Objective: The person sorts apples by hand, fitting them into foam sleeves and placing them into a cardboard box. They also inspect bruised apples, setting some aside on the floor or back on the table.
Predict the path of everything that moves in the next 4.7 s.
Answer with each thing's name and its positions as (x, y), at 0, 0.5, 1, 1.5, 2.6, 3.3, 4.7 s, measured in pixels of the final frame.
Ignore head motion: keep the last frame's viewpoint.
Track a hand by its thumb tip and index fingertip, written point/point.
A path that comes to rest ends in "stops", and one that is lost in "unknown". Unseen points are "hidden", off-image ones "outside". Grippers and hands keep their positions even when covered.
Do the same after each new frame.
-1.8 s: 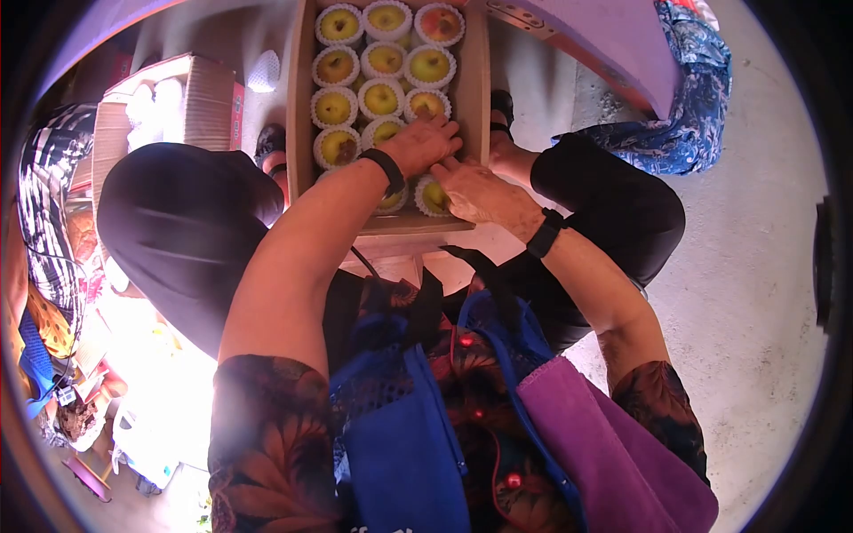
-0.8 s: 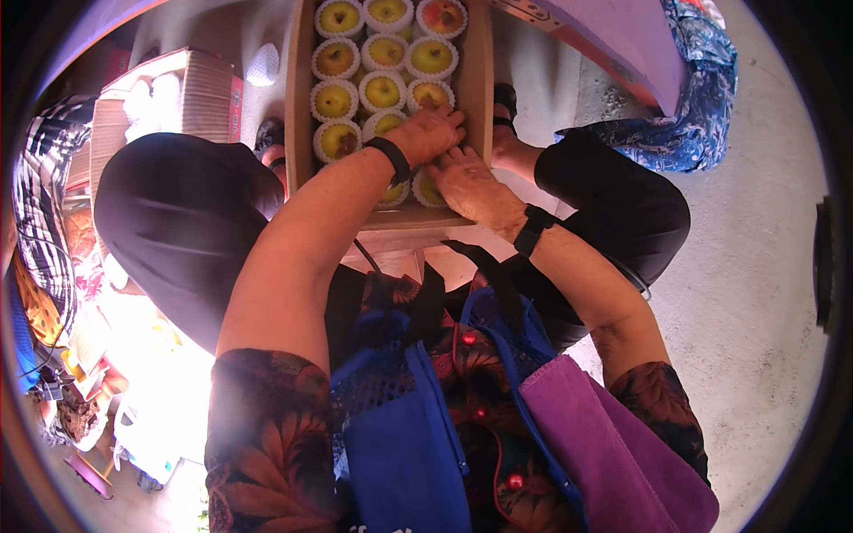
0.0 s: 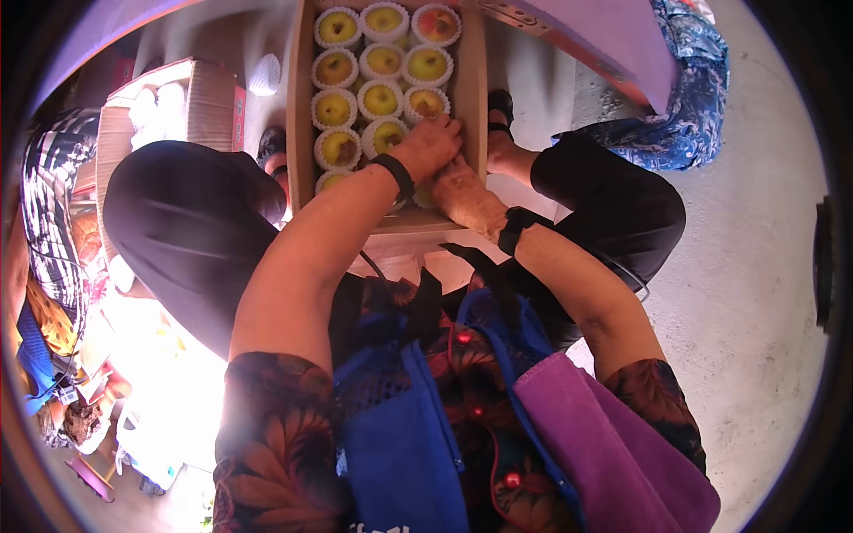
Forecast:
left hand: (440, 150)/(449, 143) (416, 126)/(424, 114) (433, 158)/(427, 145) (414, 137)/(402, 127) (286, 39)/(301, 41) outside outside
right hand: (436, 191)/(424, 170) (442, 199)/(437, 189) (437, 202)/(438, 200) (423, 211)/(428, 205) (399, 240)/(390, 231) (393, 238)/(382, 228) (471, 168)/(445, 107)

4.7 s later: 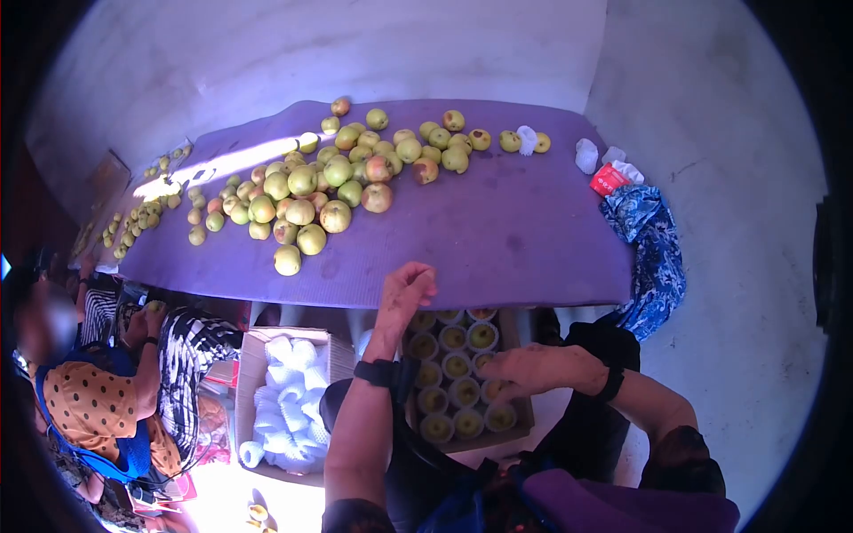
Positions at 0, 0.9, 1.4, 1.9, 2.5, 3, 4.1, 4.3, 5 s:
apple with large brown bruise: (425, 171) (425, 171) (425, 171) (425, 171) (425, 171) (425, 171) (433, 173) (440, 167) (578, 267)
red and yellow apple: (380, 168) (380, 168) (380, 168) (379, 172) (406, 178) stops
yellow-green apple: (454, 159) (454, 159) (454, 159) (454, 159) (455, 161) (455, 163) (453, 213) stops
left hand: (431, 272)/(435, 274) (446, 271)/(451, 274) (446, 271)/(448, 272) (436, 261)/(440, 262) (409, 239)/(387, 231) (414, 235)/(398, 227) (435, 243)/(432, 239) (440, 245)/(438, 240) (455, 272)/(453, 265)
right hand: (500, 401)/(486, 377) (422, 163)/(425, 138) (367, 164)/(377, 145) (365, 170)/(378, 160) (395, 150)/(406, 146) (437, 157)/(439, 152) (434, 185)/(427, 167) (448, 166)/(434, 156) (591, 268)/(567, 246)

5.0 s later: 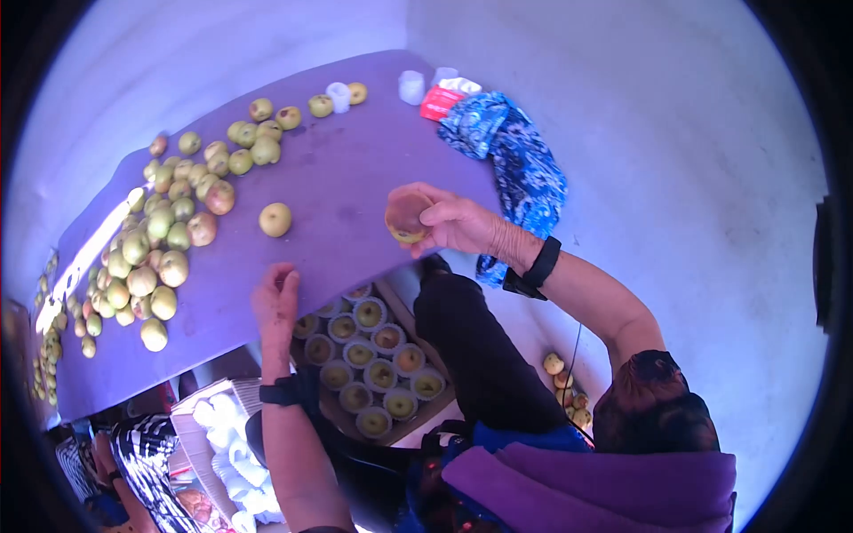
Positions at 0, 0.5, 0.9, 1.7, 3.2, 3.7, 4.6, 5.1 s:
apple with large brown bruise: (409, 217) (534, 264) (568, 294) (580, 382) (496, 289) (340, 286) (293, 272) (277, 318)
left hand: (294, 274)/(290, 266) (290, 283)/(290, 273) (286, 283)/(287, 275) (279, 283)/(279, 273) (333, 301)/(344, 298) (345, 301)/(333, 267) (312, 276)/(275, 261) (215, 323)/(229, 303)
right hand: (423, 214)/(391, 198) (557, 258)/(513, 243) (588, 278)/(550, 281) (586, 375)/(577, 374) (494, 319)/(487, 261) (354, 310)/(328, 273) (303, 295)/(276, 256) (278, 302)/(272, 310)

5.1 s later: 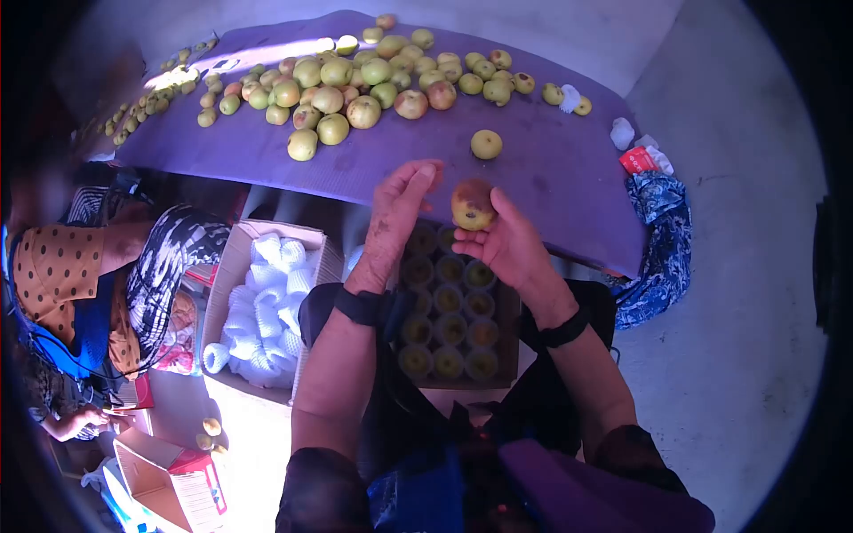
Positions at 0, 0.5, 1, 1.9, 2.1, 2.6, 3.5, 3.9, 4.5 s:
apple with large brown bruise: (475, 205) (474, 299) (478, 296) (470, 306) (476, 302) (496, 240) (638, 213) (637, 215) (595, 219)
bunch of white foam sleeves: hidden hidden hidden (255, 340) (250, 329) (238, 325) (597, 148) (617, 163) (601, 163)
left hand: (428, 165)/(441, 164) (211, 340)/(195, 326) (292, 363)/(274, 307) (263, 342)/(264, 331) (251, 341)/(250, 326) (238, 329)/(230, 305) (586, 165)/(610, 137) (605, 172)/(631, 127) (585, 167)/(578, 147)
right hand: (494, 194)/(468, 198) (498, 283)/(463, 293) (500, 286)/(468, 290) (489, 296)/(465, 293) (497, 292)/(469, 289) (523, 226)/(487, 223) (662, 219)/(629, 192) (656, 219)/(629, 197) (610, 214)/(587, 207)

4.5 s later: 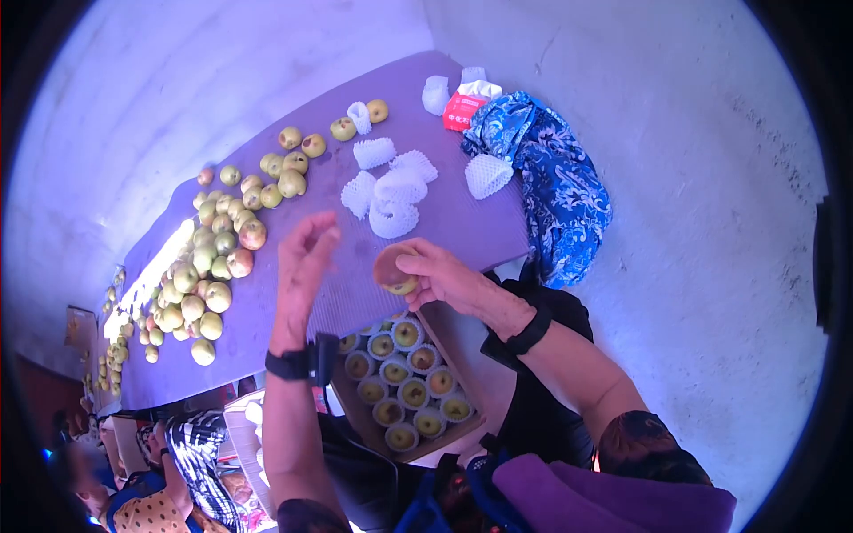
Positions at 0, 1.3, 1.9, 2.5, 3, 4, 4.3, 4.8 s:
apple with large brown bruise: (397, 269) (320, 312) (322, 308) (305, 305) (312, 311) (303, 302) (306, 302) (317, 301)
white foam net sleeve: (392, 217) (398, 196) (367, 231) (304, 280) (314, 287) (307, 295) (310, 299) (320, 299)
left hand: (340, 238)/(332, 216) (308, 314)/(318, 292) (320, 319)/(321, 288) (310, 318)/(293, 291) (318, 325)/(304, 297) (291, 313)/(290, 295) (283, 314)/(283, 304) (290, 320)/(291, 314)
right hand: (400, 258)/(389, 257) (402, 211)/(396, 199) (377, 235)/(374, 222) (324, 285)/(320, 279) (326, 287)/(317, 281) (309, 313)/(304, 273) (312, 303)/(302, 275) (322, 299)/(314, 270)

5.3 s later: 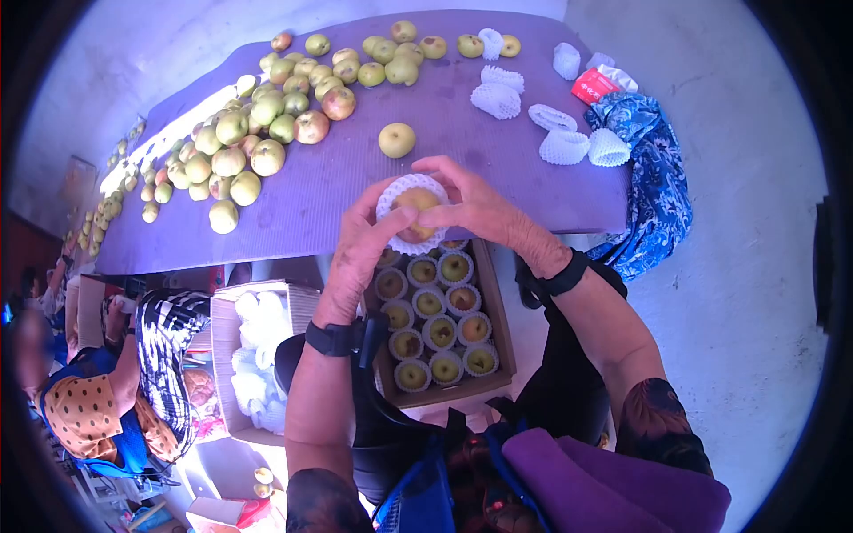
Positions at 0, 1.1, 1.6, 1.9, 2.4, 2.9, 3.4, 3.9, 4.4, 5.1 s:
apple with large brown bruise: (416, 213) (414, 201) (404, 208) (385, 219) (384, 283) (388, 258) (380, 254) (375, 253) (379, 253) (383, 252)
white foam net sleeve: (413, 213) (414, 203) (404, 209) (385, 220) (383, 283) (388, 259) (380, 258) (376, 255) (380, 257) (383, 256)
left hand: (412, 211)/(405, 182) (399, 192)/(401, 177) (395, 202)/(394, 180) (372, 215)/(375, 187) (326, 221)/(306, 199) (270, 214)/(267, 201) (292, 204)/(292, 190) (312, 199)/(316, 186) (322, 202)/(323, 189) (323, 203)/(324, 195)
right hand: (424, 219)/(416, 175) (448, 180)/(435, 171) (405, 223)/(409, 186) (381, 240)/(391, 204) (384, 293)/(378, 268) (383, 260)/(385, 256) (381, 255)/(380, 241) (380, 249)/(380, 238) (377, 248)/(377, 233) (374, 258)/(383, 227)

